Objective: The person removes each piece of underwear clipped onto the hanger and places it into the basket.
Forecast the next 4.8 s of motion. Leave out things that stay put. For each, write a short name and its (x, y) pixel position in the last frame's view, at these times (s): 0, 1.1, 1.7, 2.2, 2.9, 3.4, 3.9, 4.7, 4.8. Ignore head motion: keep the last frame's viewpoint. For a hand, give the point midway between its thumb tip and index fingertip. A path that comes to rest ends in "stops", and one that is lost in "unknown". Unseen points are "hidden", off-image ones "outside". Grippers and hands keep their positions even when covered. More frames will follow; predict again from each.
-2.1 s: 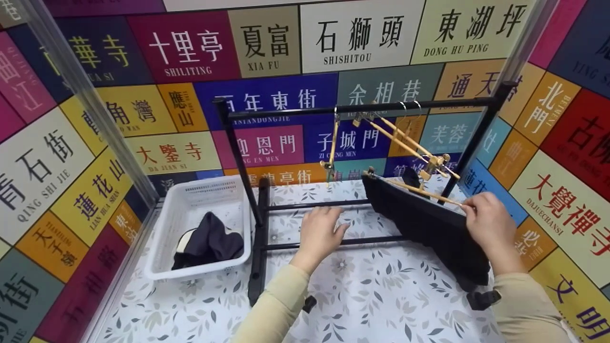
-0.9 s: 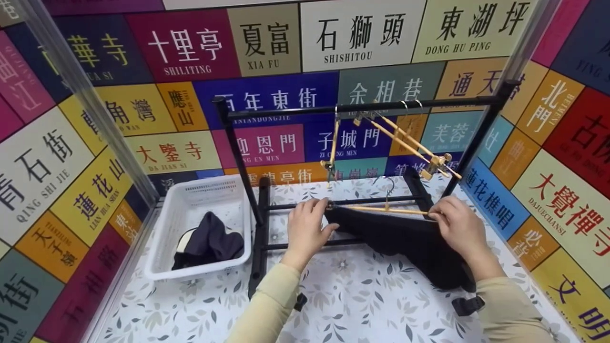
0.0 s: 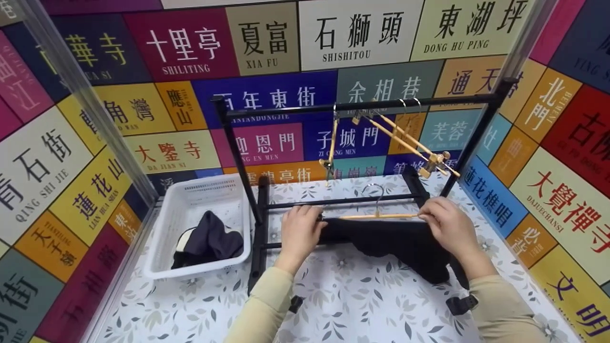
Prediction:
wooden clip hanger: (376, 216) (358, 218) (346, 223) (340, 229) (336, 236) stops
black underwear with grey waistband: (391, 240) (367, 241) (355, 245) (349, 250) (346, 256) (345, 257) stops
left hand: (330, 212) (310, 213) (299, 221) (296, 227) (292, 235) (292, 237) (291, 239) (290, 233) (289, 232)
right hand: (424, 209) (403, 209) (391, 214) (385, 220) (379, 228) (378, 230) (377, 232) (374, 227) (373, 227)

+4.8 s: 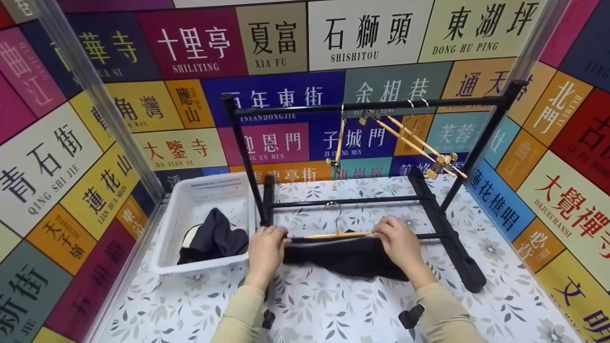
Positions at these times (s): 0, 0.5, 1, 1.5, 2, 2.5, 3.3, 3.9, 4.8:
left hand: (295, 230) (293, 232) (294, 231) (303, 228) (311, 231) (314, 234) (314, 239) stops

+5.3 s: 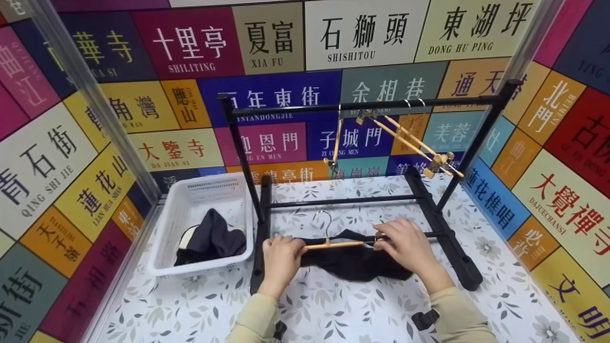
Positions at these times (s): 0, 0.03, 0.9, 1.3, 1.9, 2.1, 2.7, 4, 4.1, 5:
right hand: (380, 230) (380, 230) (380, 231) (378, 229) (377, 227) (376, 227) (377, 227) (362, 232) (362, 233) (361, 237)

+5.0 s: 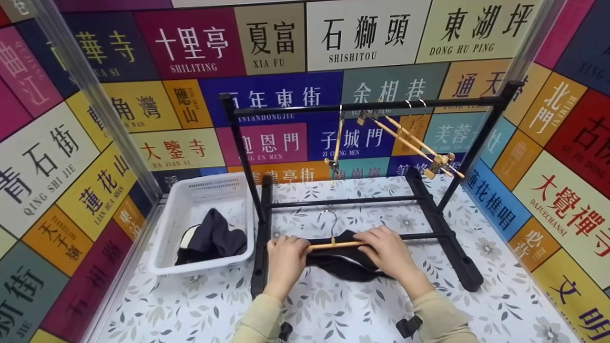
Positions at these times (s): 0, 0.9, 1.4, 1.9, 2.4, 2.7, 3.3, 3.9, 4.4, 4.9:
wooden clip hanger: (334, 245) (337, 246) (343, 245) (355, 241) (364, 243) (370, 242) (374, 241) stops
left hand: (316, 241) (319, 241) (322, 239) (326, 241) (330, 245) (334, 248) (342, 251) (343, 254) (339, 258) (340, 260)
right hand: (362, 238) (367, 239) (373, 240) (385, 241) (393, 244) (399, 245) (404, 243) stops

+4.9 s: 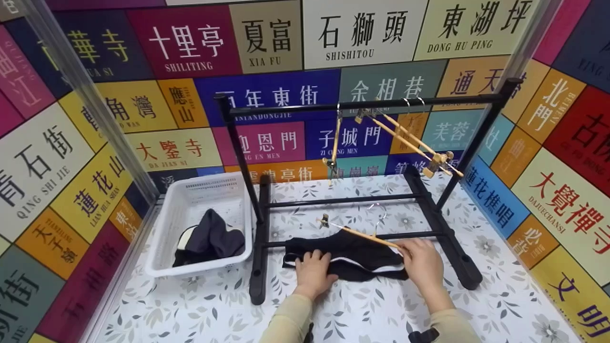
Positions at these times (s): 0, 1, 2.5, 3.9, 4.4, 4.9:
wooden clip hanger: (375, 239) (374, 239) (384, 237) (397, 231) (402, 228) (406, 224)
black underwear with grey waistband: (347, 257) (347, 259) (342, 262) (293, 245) (264, 234) (240, 216)
left hand: (339, 259) (334, 263) (321, 247) (284, 214) (259, 200) (229, 190)
right hand: (403, 240) (403, 241) (413, 239) (427, 235) (432, 233) (437, 228)

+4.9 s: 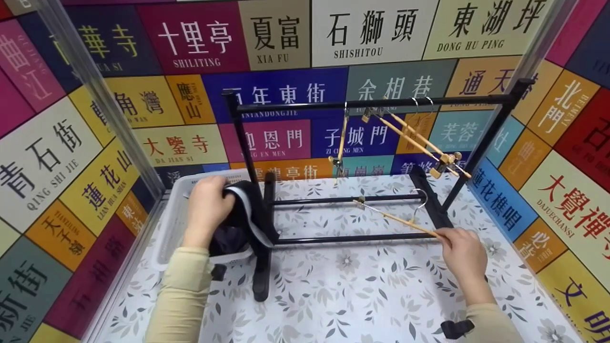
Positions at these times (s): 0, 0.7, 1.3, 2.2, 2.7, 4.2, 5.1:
wooden clip hanger: (412, 225) (417, 222) (427, 215) (432, 210) (442, 205) (470, 177) (484, 152)
black underwear with grey waistband: (246, 212) (216, 209) (214, 221) (221, 232) (224, 233) (210, 235) (210, 235)
left hand: (235, 186) (191, 174) (195, 186) (214, 211) (220, 215) (268, 234) (293, 242)
right hand: (443, 229) (449, 226) (459, 221) (466, 217) (471, 210) (508, 182) (528, 159)

